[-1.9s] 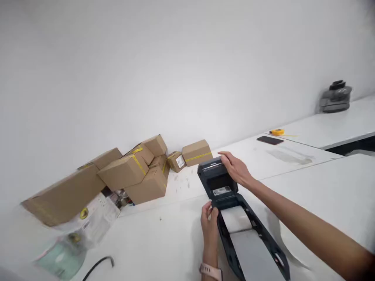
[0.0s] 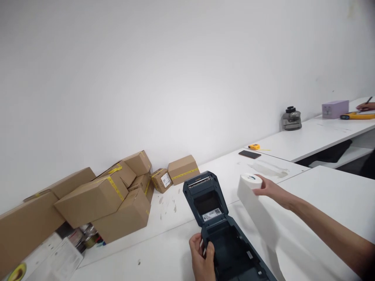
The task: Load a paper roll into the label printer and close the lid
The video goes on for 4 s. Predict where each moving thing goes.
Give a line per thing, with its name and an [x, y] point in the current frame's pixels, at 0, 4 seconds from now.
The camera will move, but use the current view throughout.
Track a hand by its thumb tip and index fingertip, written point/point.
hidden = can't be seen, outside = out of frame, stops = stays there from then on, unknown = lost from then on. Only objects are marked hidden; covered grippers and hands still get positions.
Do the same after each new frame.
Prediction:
dark teal label printer: [226, 244] [243, 280]
large white label roll: [250, 187] [248, 201]
left hand: [208, 239]/[200, 236] outside/[206, 280]
right hand: [248, 186]/[245, 176] [264, 280]/[255, 249]

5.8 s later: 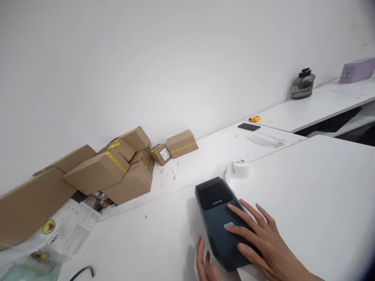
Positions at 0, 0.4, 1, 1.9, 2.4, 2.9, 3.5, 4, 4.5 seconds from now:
dark teal label printer: [224, 222] [228, 223] [221, 212] [221, 213] [219, 212] [219, 208] [218, 204] [219, 209] [219, 211]
large white label roll: [240, 168] [240, 168] [240, 168] [240, 168] [240, 168] [240, 168] [241, 167] [236, 191] [219, 212]
small white paper roll: hidden [228, 237] [228, 237] [221, 219] [234, 203] [261, 183] stops
right hand: [239, 246]/[226, 233] [257, 214]/[239, 193] [207, 147]/[205, 141] [223, 215]/[223, 215] [241, 206]/[228, 199] [265, 182]/[258, 180] [242, 170]/[238, 160] [248, 199]/[225, 197] [225, 225]/[214, 210]

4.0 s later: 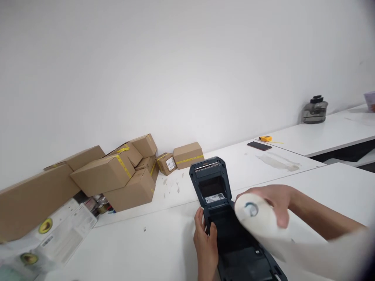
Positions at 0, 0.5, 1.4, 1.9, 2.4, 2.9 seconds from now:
dark teal label printer: [230, 232] [230, 235] [230, 234] [246, 256] [244, 256] [242, 255]
large white label roll: [255, 214] [231, 236] stops
left hand: [212, 221]/[201, 208] [211, 223]/[199, 210] [213, 223]/[212, 216] [194, 229]/[192, 214] [233, 262]/[207, 237] [231, 265]/[207, 244]
right hand: [272, 225]/[239, 218] [237, 253]/[224, 233] [221, 149]/[213, 145] [258, 217]/[234, 205] [270, 254]/[253, 231] [268, 256]/[257, 230]

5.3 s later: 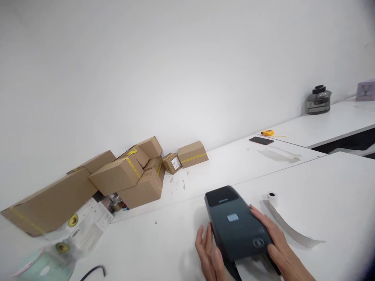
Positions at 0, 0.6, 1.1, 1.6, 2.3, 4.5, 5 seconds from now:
dark teal label printer: [234, 225] [229, 219] [230, 218] [230, 218] [228, 215] [234, 222] [234, 222]
large white label roll: [231, 220] [231, 220] [229, 219] [230, 221] [249, 174] [252, 183] [252, 183]
small white paper roll: [272, 199] [272, 199] [272, 199] [272, 199] [272, 199] [231, 216] [233, 227]
left hand: [208, 241]/[202, 224] [216, 209]/[206, 201] [213, 208]/[203, 202] [211, 209]/[198, 201] [212, 208]/[198, 202] [227, 236]/[227, 217] [246, 264]/[256, 267]
right hand: [265, 234]/[252, 209] [212, 153]/[209, 151] [233, 229]/[215, 211] [237, 231]/[223, 214] [253, 174]/[244, 163] [225, 222]/[223, 217] [213, 145]/[208, 147]

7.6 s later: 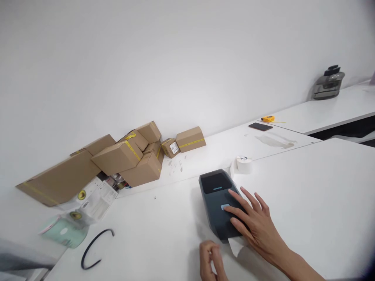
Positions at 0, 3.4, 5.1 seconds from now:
dark teal label printer: [223, 206] [219, 193] [218, 194]
large white label roll: [244, 165] [229, 173] [216, 194]
left hand: [213, 244]/[220, 248] [204, 185]/[199, 178] [204, 186]/[207, 184]
right hand: [232, 215]/[224, 207] [237, 179]/[226, 176] [207, 188]/[209, 183]

